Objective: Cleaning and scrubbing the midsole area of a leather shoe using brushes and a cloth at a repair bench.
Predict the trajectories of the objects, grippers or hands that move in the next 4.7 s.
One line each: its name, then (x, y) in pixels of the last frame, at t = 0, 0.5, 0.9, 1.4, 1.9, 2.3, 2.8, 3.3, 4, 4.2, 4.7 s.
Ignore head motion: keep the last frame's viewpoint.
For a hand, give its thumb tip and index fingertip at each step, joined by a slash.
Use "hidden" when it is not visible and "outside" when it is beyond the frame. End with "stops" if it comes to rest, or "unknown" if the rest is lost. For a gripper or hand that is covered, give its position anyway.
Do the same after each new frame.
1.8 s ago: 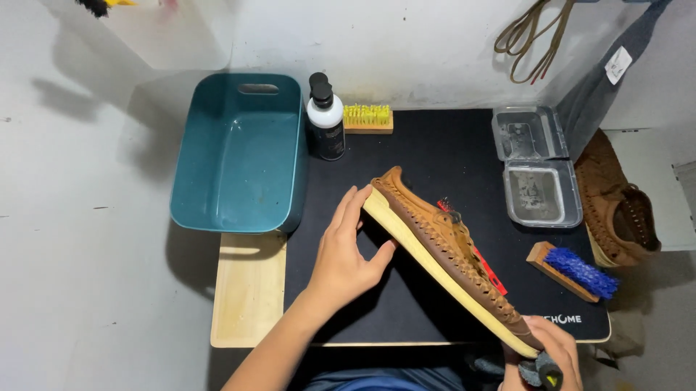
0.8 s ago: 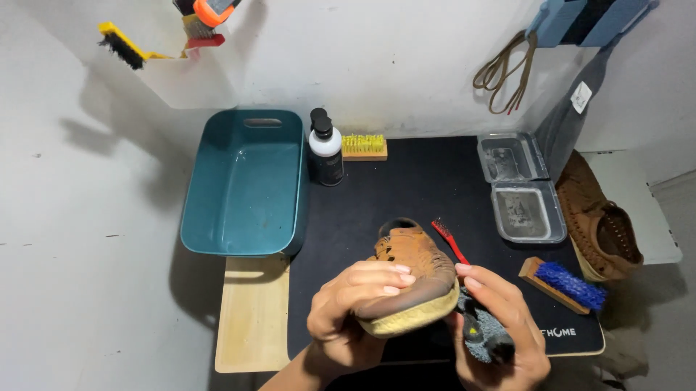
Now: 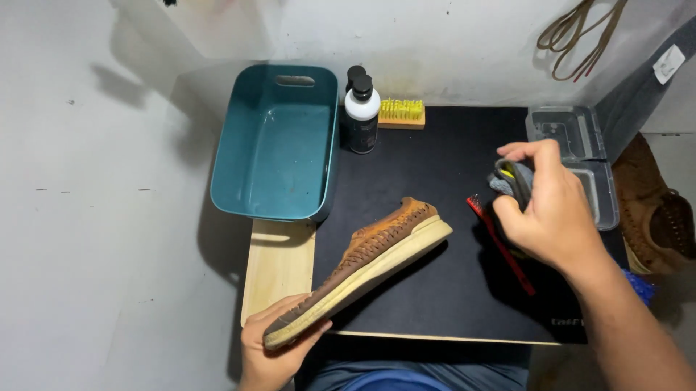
brown woven leather shoe: (364, 266) (383, 261) (384, 255) (373, 267) (362, 267) (416, 228) (440, 227) (428, 224) (426, 224) (424, 222) (421, 221)
grey cloth with yellow stripe: (511, 185) (491, 110) (471, 115) stops
thin red wire brush: (501, 245) (501, 245) (494, 209) (428, 164) (437, 147) stops
wooden brush with blue bristles: (638, 287) (638, 287) (638, 287) (638, 287) (638, 287) (615, 262) (586, 274) (582, 272) (626, 115) (588, 102) (585, 104)
left hand: (330, 324)/(319, 304) (340, 318)/(334, 294) (353, 311)/(342, 285) (308, 352)/(330, 307) (312, 297)/(316, 298) (397, 285)/(386, 262) (413, 283)/(404, 258) (409, 281)/(390, 256) (408, 279)/(389, 256) (408, 276)/(389, 254) (405, 273)/(388, 250)
right hand: (509, 196)/(508, 156) (460, 134)/(434, 116) (474, 221)/(506, 218) (449, 170)/(444, 168) (471, 172)/(473, 156) (586, 286)/(622, 252) (588, 291)/(595, 270) (566, 297)/(588, 263) (625, 136)/(635, 107) (586, 119)/(593, 101) (577, 126)/(589, 104)

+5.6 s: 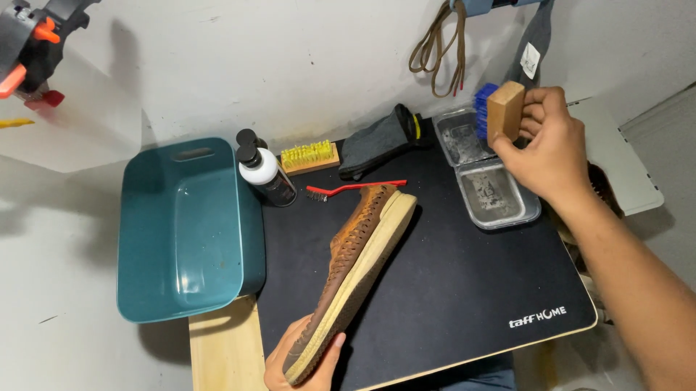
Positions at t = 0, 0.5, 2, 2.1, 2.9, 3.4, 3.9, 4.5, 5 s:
brown woven leather shoe: (350, 274) (351, 273) (334, 350) (348, 339) (354, 300) (350, 287) (355, 275) (358, 277) (363, 273)
wooden brush with blue bristles: (499, 113) (498, 183) (504, 243) (490, 300) outside (343, 374) outside (373, 322) (365, 380)
left hand: (344, 335)/(322, 318) (346, 335)/(321, 317) outside/(322, 381) outside/(340, 376) (336, 387)/(331, 367) (336, 383)/(326, 358) (322, 364)/(327, 354) (345, 368)/(334, 354) (344, 372)/(338, 352)
right hand: (495, 138)/(522, 103) (501, 202)/(507, 167) (532, 226)/(495, 207) (517, 280)/(473, 249) outside/(359, 345) (340, 366)/(354, 331) outside (360, 330)/(370, 305) (352, 373)/(367, 348)

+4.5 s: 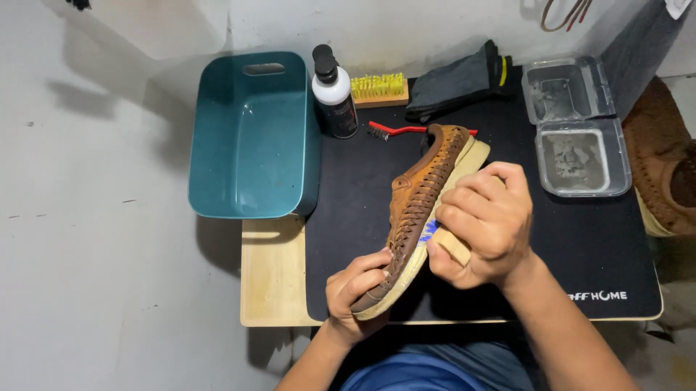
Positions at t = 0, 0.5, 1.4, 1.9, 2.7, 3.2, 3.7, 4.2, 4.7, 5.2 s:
brown woven leather shoe: (420, 209) (425, 207) (435, 205) (436, 213) (435, 208) (423, 198) (435, 168) (447, 174) stops
wooden brush with blue bristles: (448, 239) (431, 292) (412, 281) (440, 303) (417, 289) (449, 241) (443, 223) (400, 284) (407, 274) (416, 268)
left hand: (393, 290)/(383, 277) (392, 293)/(386, 277) (385, 288)/(390, 278) (396, 293)/(397, 280) (395, 287)/(392, 280) (399, 274)/(385, 256) (403, 240)/(395, 226) (399, 249)/(400, 236) (394, 249)/(397, 235) (399, 242)/(396, 235)
right hand: (423, 252)/(434, 233) (413, 286)/(427, 270) (378, 343)/(398, 328) (421, 321)/(421, 291) (389, 342)/(400, 321) (428, 263)/(438, 231) (412, 233)/(428, 215) (386, 269)/(401, 250) (383, 294)/(397, 274) (394, 281)/(404, 262)

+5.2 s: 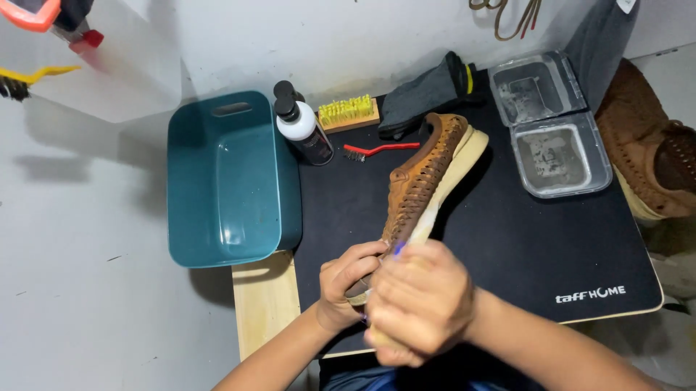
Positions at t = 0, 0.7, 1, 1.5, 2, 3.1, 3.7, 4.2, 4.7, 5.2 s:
brown woven leather shoe: (420, 198) (421, 199) (411, 199) (412, 204) (419, 200) (401, 224) (392, 228) (379, 240) (387, 254) (396, 257)
wooden brush with blue bristles: (394, 310) (381, 315) (430, 242) (427, 254) (433, 284) (518, 194) (519, 166) (443, 185) (411, 244) (467, 201)
left hand: (382, 273)/(379, 265) (376, 278)/(382, 263) (384, 283)/(380, 264) (386, 281)/(382, 267) (388, 286)/(388, 269) (384, 239)/(375, 231) (411, 204)/(408, 192) (411, 204)/(409, 196) (415, 211)/(415, 203) (419, 216)/(417, 205)
right hand: (371, 329)/(382, 302) (355, 332)/(378, 311) (399, 251)/(416, 232) (407, 256)/(420, 235) (408, 282)/(417, 256) (535, 181)/(518, 160) (518, 190)/(522, 142) (424, 190)/(442, 163) (394, 244)/(412, 213) (429, 221)/(449, 196)

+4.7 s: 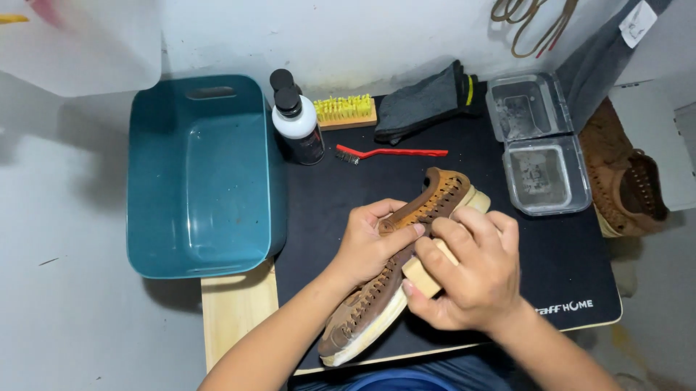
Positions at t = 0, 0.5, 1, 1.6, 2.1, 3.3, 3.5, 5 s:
brown woven leather shoe: (389, 272) (399, 275) (397, 279) (407, 279) (403, 279) (416, 277) (421, 279) (440, 307)
wooden brush with blue bristles: (430, 269) (486, 225) (448, 260) (502, 209) (488, 209) (537, 220) (549, 227) (532, 273)
left hand: (421, 227)/(420, 219) (425, 234)/(423, 221) (425, 232)/(428, 223) (434, 236)/(433, 225) (432, 236)/(432, 223) (468, 217)/(450, 223) (475, 220)/(464, 220) (503, 242)/(461, 252)
right hand: (413, 270)/(429, 234) (447, 244)/(465, 218) (432, 258)/(446, 235) (476, 213)/(484, 199) (460, 212)/(470, 206) (568, 209)/(532, 204) (582, 217)/(543, 211) (511, 271)/(514, 250)

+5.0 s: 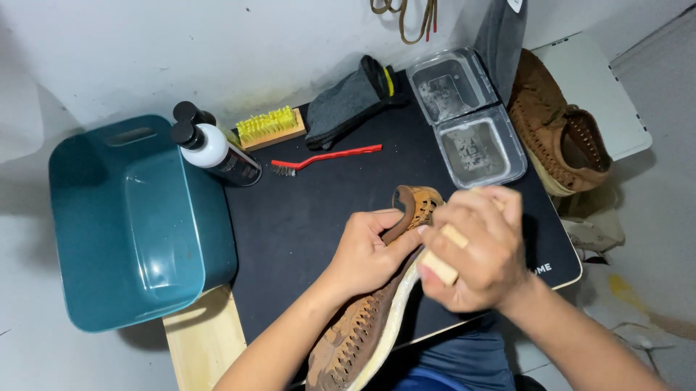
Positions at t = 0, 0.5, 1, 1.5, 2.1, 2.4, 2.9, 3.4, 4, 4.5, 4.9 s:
brown woven leather shoe: (370, 304) (368, 295) (325, 296) (324, 301) (326, 305) (321, 301) (321, 300) (322, 301) (326, 298) stops
wooden brush with blue bristles: (445, 254) (450, 264) (434, 245) (395, 207) (394, 230) (379, 260) (389, 226) (381, 256) (392, 266) (405, 216) (408, 197)
left hand: (424, 226)/(383, 246) (414, 223)/(376, 245) (366, 225)/(340, 250) (370, 227)/(357, 245) stops
right hand: (422, 257)/(430, 234) (437, 272)/(438, 244) (431, 243)/(425, 225) (360, 224)/(377, 207) (361, 241)/(378, 224) (353, 266)/(366, 241) (364, 236)/(378, 214) (357, 261)/(371, 235) (374, 261)/(381, 241) (376, 225)/(387, 213) (381, 203)/(394, 193)

